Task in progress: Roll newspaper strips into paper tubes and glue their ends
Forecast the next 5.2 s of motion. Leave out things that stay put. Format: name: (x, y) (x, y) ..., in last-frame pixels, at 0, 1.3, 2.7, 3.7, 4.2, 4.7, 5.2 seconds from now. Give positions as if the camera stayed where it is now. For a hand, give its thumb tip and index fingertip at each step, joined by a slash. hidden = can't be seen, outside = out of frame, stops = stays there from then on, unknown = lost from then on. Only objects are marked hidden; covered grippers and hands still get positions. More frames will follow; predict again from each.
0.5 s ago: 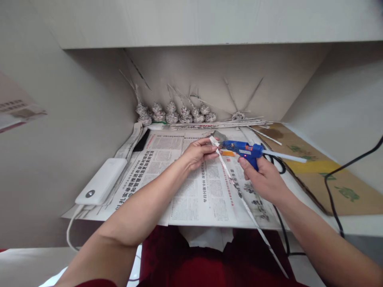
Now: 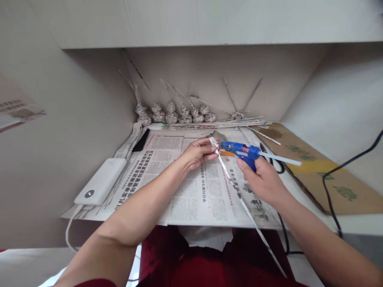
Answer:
blue hot glue gun: (244, 152) (311, 155) (297, 149) stops
rolled newspaper tube: (242, 202) (246, 207) (250, 194) (245, 190) (245, 190) (245, 189) (242, 191)
left hand: (216, 149)/(218, 140) (216, 150)/(216, 146) (212, 146)/(216, 144) (209, 142)/(212, 141) (209, 141)/(213, 140) (207, 140)/(210, 140) (203, 136)/(209, 135)
right hand: (239, 161)/(239, 161) (314, 160)/(319, 154) (221, 153)/(223, 167) (219, 158)/(218, 165) (222, 156)/(219, 165) (222, 155)/(219, 165) (221, 157)/(217, 167)

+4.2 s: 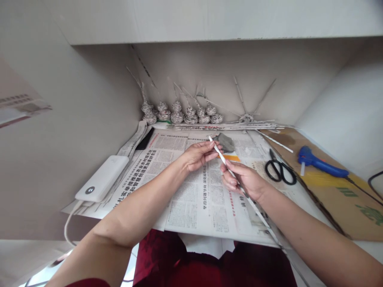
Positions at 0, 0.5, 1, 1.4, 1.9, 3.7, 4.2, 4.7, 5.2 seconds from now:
blue hot glue gun: (315, 161) (315, 161) (315, 161) (315, 161) (315, 161) (246, 158) (245, 159) (239, 159) (237, 159)
rolled newspaper tube: (251, 202) (250, 200) (247, 202) (244, 201) (240, 202) (243, 213) (242, 211) (240, 208) (239, 208)
left hand: (214, 144)/(218, 143) (212, 143)/(214, 143) (208, 138)/(214, 138) (204, 134)/(207, 136) (208, 140)/(209, 136) (223, 149)/(220, 139) stops
right hand: (226, 161)/(223, 171) (227, 160)/(223, 171) (225, 163)/(220, 173) (223, 165)/(218, 175) (221, 167)/(218, 178) (245, 173)/(246, 157) (244, 172)/(242, 162) (245, 171)/(243, 163) (245, 171)/(244, 165)

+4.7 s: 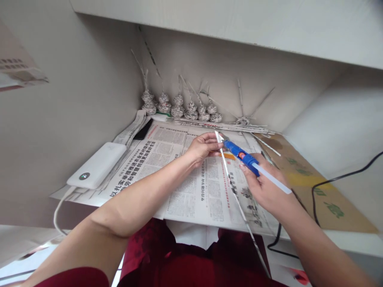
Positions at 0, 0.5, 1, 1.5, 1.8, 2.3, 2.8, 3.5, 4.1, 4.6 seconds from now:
blue hot glue gun: (242, 156) (240, 156) (242, 155) (243, 156) (241, 157) (284, 165) (314, 171) (306, 165) stops
rolled newspaper tube: (237, 200) (236, 200) (237, 200) (238, 201) (239, 203) (242, 206) (246, 210) (242, 198) (236, 193) (236, 191)
left hand: (225, 145)/(223, 136) (226, 145)/(224, 136) (225, 144)/(223, 136) (225, 144)/(223, 135) (225, 143)/(223, 135) (225, 142)/(223, 138) (224, 146)/(225, 142) (219, 143)/(221, 140) (215, 144)/(219, 141) (213, 142)/(217, 139)

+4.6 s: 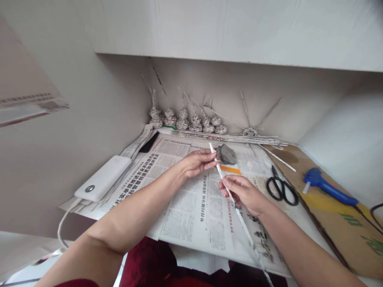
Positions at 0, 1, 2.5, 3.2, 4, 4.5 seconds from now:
rolled newspaper tube: (238, 213) (239, 210) (237, 208) (232, 203) (236, 214) (240, 213)
left hand: (214, 157)/(217, 153) (214, 153)/(216, 151) (203, 141)/(205, 141) (202, 140)/(205, 139) (203, 139)/(205, 140) (224, 165)/(220, 167)
right hand: (223, 179)/(221, 188) (224, 178)/(220, 189) (226, 182)/(225, 194) (225, 185)/(226, 197) (223, 186)/(221, 194) (223, 180)/(220, 190)

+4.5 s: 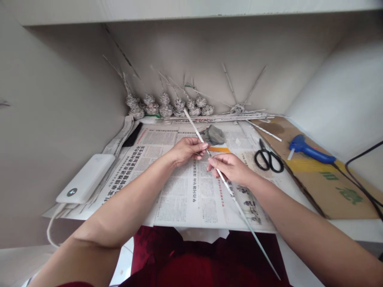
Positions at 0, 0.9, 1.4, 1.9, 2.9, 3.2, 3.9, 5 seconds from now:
rolled newspaper tube: (228, 188) (227, 181) (220, 164) hidden hidden hidden hidden hidden
white power bank: (87, 178) (87, 178) (87, 178) (87, 178) (87, 178) (87, 178) (87, 178) (94, 166)
left hand: (209, 145)/(207, 148) (205, 139)/(205, 141) (195, 139)/(196, 137) (189, 142)/(194, 136) (204, 144)/(208, 134) (205, 143)/(209, 136) (207, 142)/(208, 136) (98, 168)/(84, 154)
right hand: (209, 160)/(209, 171) (213, 160)/(210, 170) (238, 135)/(235, 139) unknown

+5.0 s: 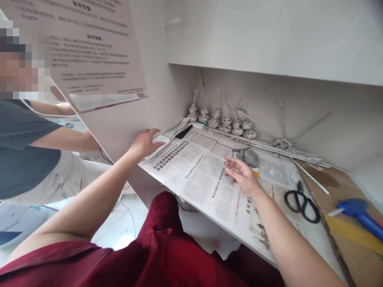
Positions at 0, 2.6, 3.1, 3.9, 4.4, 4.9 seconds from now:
white power bank: (159, 142) (169, 153) stops
flat newspaper strips: (177, 129) (177, 129) (181, 126) (181, 128) (186, 123) (184, 125)
left hand: (166, 143)/(162, 132) (187, 95)/(190, 81) (175, 137)/(173, 136) (179, 131)/(174, 132) (180, 125)/(176, 122) (185, 121)/(176, 120)

